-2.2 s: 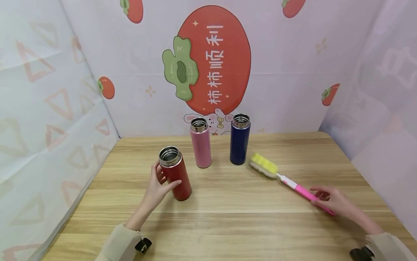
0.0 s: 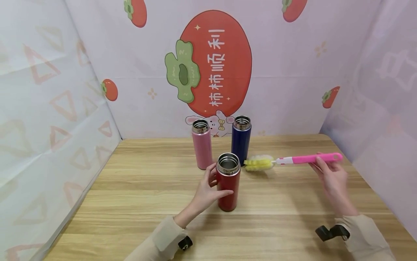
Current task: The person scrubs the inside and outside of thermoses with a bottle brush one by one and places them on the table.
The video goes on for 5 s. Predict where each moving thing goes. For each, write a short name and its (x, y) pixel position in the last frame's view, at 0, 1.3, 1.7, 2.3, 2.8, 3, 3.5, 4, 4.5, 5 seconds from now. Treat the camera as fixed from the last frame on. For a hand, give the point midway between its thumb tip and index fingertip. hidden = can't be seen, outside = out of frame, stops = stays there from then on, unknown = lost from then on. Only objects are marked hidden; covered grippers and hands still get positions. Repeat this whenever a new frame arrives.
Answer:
pink-handled bottle brush with yellow sponge: (291, 160) (300, 138) (297, 126) (291, 108) (271, 105) (264, 104) (242, 107) (235, 116) (232, 128) (230, 135)
right hand: (321, 158) (338, 118) unknown

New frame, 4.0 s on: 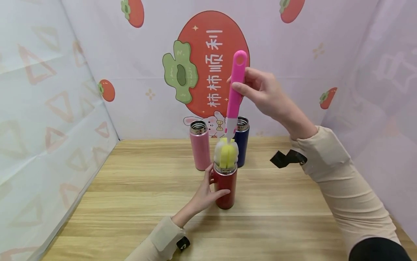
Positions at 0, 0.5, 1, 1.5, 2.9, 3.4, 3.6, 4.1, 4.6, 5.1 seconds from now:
red thermos: (225, 183) (225, 183) (225, 182) (225, 182) (219, 189) (214, 189) (212, 190) (207, 193) (202, 194) (200, 193)
pink-handled bottle brush with yellow sponge: (233, 117) (229, 129) (227, 137) (226, 144) (236, 170) (239, 173) (244, 171) (256, 171) (262, 168) (256, 167)
left hand: (223, 176) (222, 176) (223, 176) (223, 176) (223, 184) (220, 189) (217, 190) (214, 194) (211, 194) (209, 193)
right hand: (231, 83) (228, 98) (225, 111) (223, 121) (249, 152) (260, 156) (270, 154) (289, 152) (297, 148) (288, 148)

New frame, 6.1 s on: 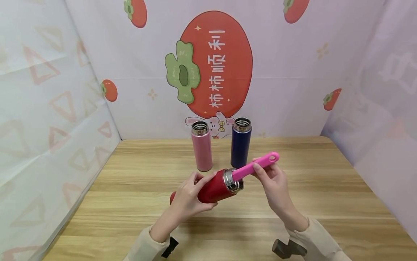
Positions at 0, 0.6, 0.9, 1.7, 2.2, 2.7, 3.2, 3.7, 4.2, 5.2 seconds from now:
red thermos: (208, 189) (207, 189) (206, 190) (203, 193) (202, 193) (203, 192) (207, 192) (208, 193) (203, 193) (197, 194)
pink-handled bottle brush with yellow sponge: (235, 175) (242, 172) (249, 170) (267, 167) (264, 167) (257, 170) (238, 179) (239, 180) (251, 175) (263, 171)
left hand: (216, 190) (215, 190) (215, 191) (213, 193) (214, 193) (214, 193) (217, 193) (218, 194) (213, 194) (207, 195)
right hand: (255, 163) (272, 152) (280, 149) (303, 147) (297, 148) (287, 151) (265, 166) (268, 169) (285, 160) (298, 155)

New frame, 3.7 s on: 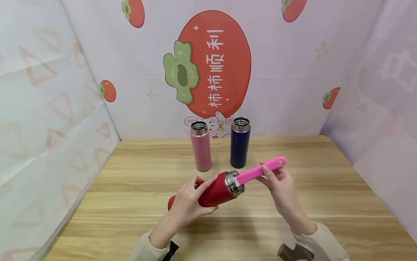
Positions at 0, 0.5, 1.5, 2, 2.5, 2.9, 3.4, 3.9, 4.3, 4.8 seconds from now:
red thermos: (207, 193) (202, 193) (196, 194) (198, 194) (197, 193) (200, 192) (200, 192) (199, 193) (197, 194) (196, 195)
pink-handled bottle brush with yellow sponge: (238, 180) (250, 174) (262, 171) (257, 172) (250, 174) (232, 180) (231, 182) (244, 176) (252, 174) (261, 173)
left hand: (217, 194) (212, 194) (207, 195) (210, 194) (209, 194) (213, 193) (211, 194) (209, 194) stops
right hand: (268, 168) (284, 159) (297, 154) (289, 155) (278, 160) (257, 172) (258, 171) (276, 163) (286, 159) (295, 156)

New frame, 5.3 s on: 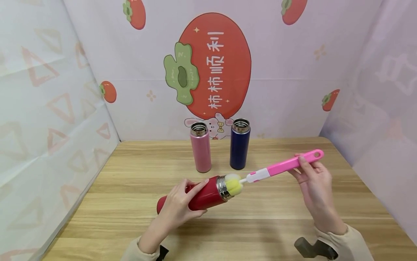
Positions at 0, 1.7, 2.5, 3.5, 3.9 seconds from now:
pink-handled bottle brush with yellow sponge: (265, 173) (281, 165) (272, 155) (278, 173) (280, 175)
right hand: (300, 157) (318, 149) (311, 142) (316, 154) (317, 155)

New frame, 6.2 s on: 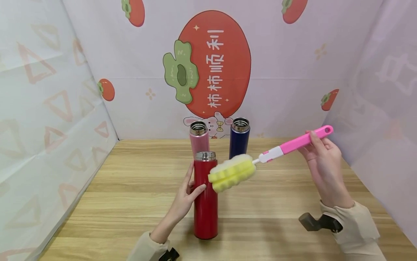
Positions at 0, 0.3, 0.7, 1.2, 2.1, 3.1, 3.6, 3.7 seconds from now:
pink-handled bottle brush with yellow sponge: (276, 152) (273, 142) (269, 150) (263, 172) (259, 182) (269, 145) (270, 143) (273, 141)
left hand: (199, 174) (202, 174) (200, 171) (195, 166) (195, 167) (197, 174) (201, 178) (200, 178)
right hand: (312, 133) (310, 125) (303, 132) (290, 149) (284, 154) (304, 126) (306, 125) (310, 124)

